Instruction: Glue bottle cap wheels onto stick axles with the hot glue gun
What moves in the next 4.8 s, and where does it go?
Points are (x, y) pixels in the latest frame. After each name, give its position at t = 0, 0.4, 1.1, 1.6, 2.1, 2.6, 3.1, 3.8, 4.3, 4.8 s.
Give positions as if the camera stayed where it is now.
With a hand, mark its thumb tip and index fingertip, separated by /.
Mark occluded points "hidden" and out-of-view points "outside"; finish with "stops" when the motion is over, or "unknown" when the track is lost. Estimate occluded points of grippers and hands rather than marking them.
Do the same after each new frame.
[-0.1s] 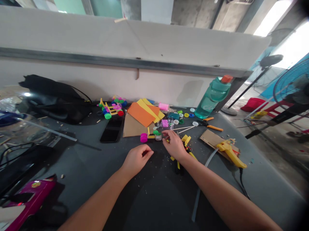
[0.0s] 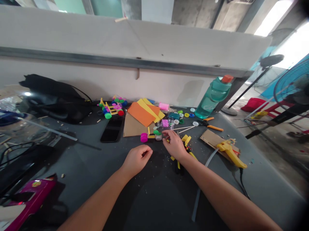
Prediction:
left hand: (151, 151)/(151, 156) (149, 149)/(153, 149) (147, 152)/(151, 155) (152, 149)/(150, 156) stops
right hand: (165, 139)/(162, 133) (165, 139)/(162, 133) (166, 139)/(162, 133) (166, 140)/(162, 133) (166, 139)/(163, 132) (182, 121)/(184, 117) (193, 121)/(196, 121) (188, 122)/(188, 121) (172, 125)/(170, 123) (167, 126)/(168, 125)

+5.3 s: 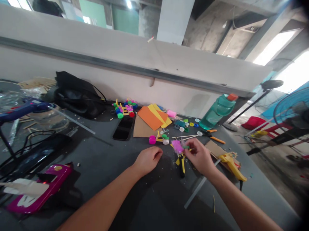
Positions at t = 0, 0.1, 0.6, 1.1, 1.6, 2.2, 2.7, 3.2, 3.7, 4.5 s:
clear bag of pink beads: (179, 146) (175, 158) (174, 161) (175, 164) (175, 166) (176, 168) (177, 167) (177, 167) stops
left hand: (161, 154)/(163, 155) (163, 154)/(166, 153) (167, 162)/(172, 156) (166, 162)/(169, 163) (168, 164)/(171, 163) (169, 167)/(173, 163) (170, 165)/(174, 162) (172, 167)/(174, 162) (171, 166)/(173, 164) (172, 169)/(170, 169)
right hand: (186, 150)/(185, 146) (183, 160)/(178, 154) (181, 166)/(175, 165) (180, 163)/(178, 167) (176, 166)/(176, 160) (176, 167)/(175, 166) (179, 164)/(179, 165) (177, 165)/(174, 165) (176, 167)/(173, 159) (173, 165)/(175, 168)

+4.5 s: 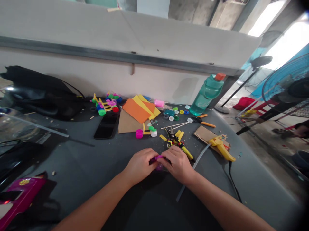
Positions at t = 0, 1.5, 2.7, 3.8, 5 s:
left hand: (159, 162)/(157, 162) (158, 160)/(161, 158) (158, 159)/(160, 160) (158, 157)/(160, 157) (157, 155)/(157, 155)
right hand: (159, 159)/(162, 161) (168, 153)/(167, 157) (166, 152)/(163, 150) (160, 158)/(159, 159) (163, 153)/(166, 155)

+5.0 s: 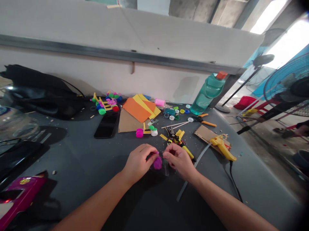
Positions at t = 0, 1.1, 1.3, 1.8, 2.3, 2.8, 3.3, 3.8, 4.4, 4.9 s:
clear bag of pink beads: (160, 163) (158, 161) (157, 160) (158, 158) (156, 152) (162, 121) stops
small pink bead: hidden hidden hidden (170, 155) (167, 156) (165, 155) (163, 154) (161, 153) (158, 152) (158, 153)
left hand: (157, 155)/(157, 154) (159, 167)/(162, 155) (158, 165)/(162, 153) (159, 163)/(160, 150) (157, 158)/(158, 146) (154, 159)/(160, 157) (155, 157)/(159, 150) (156, 156)/(159, 148) (156, 152)/(158, 153) (157, 154)/(159, 154)
right hand: (163, 153)/(167, 155) (164, 158)/(160, 161) (164, 163)/(160, 162) (166, 154)/(160, 150) (163, 156)/(160, 156) (169, 120)/(168, 121) (162, 140)/(163, 147) (160, 155)/(161, 146) (164, 155)/(161, 152) (163, 158)/(157, 157)

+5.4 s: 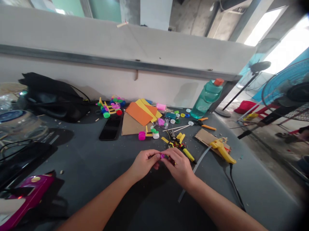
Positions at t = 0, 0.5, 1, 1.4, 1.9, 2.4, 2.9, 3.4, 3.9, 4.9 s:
left hand: (162, 155)/(164, 157) (163, 156)/(162, 163) (164, 157)/(162, 167) (164, 158)/(163, 163) (163, 156)/(163, 165) (163, 157)/(161, 167) (163, 156)/(161, 166) (163, 156)/(164, 164) (164, 157)/(164, 165) (161, 154)/(164, 161)

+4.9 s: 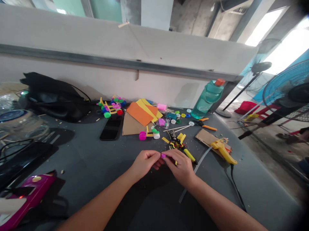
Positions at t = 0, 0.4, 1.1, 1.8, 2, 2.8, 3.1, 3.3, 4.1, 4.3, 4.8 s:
small pink bead: (163, 156) (162, 155) (162, 156) (162, 157) (163, 156) (160, 154) (155, 151) (153, 151) (159, 158) stops
left hand: (162, 154)/(164, 162) (163, 156)/(162, 161) (163, 155)/(163, 162) (164, 157)/(163, 162) (162, 154)/(165, 160) (161, 153)/(162, 156) (156, 146)/(156, 153) (154, 144)/(155, 154) (161, 151)/(160, 160) (162, 153)/(161, 162) (161, 150)/(161, 159)
right hand: (166, 157)/(161, 156) (167, 158)/(159, 153) (166, 157)/(161, 156) (165, 159)/(160, 156) (166, 157)/(161, 154) (164, 159)/(158, 148) (165, 160)/(160, 149) (165, 159)/(160, 150) (163, 159)/(160, 152) (161, 161)/(158, 158) (162, 157)/(158, 153)

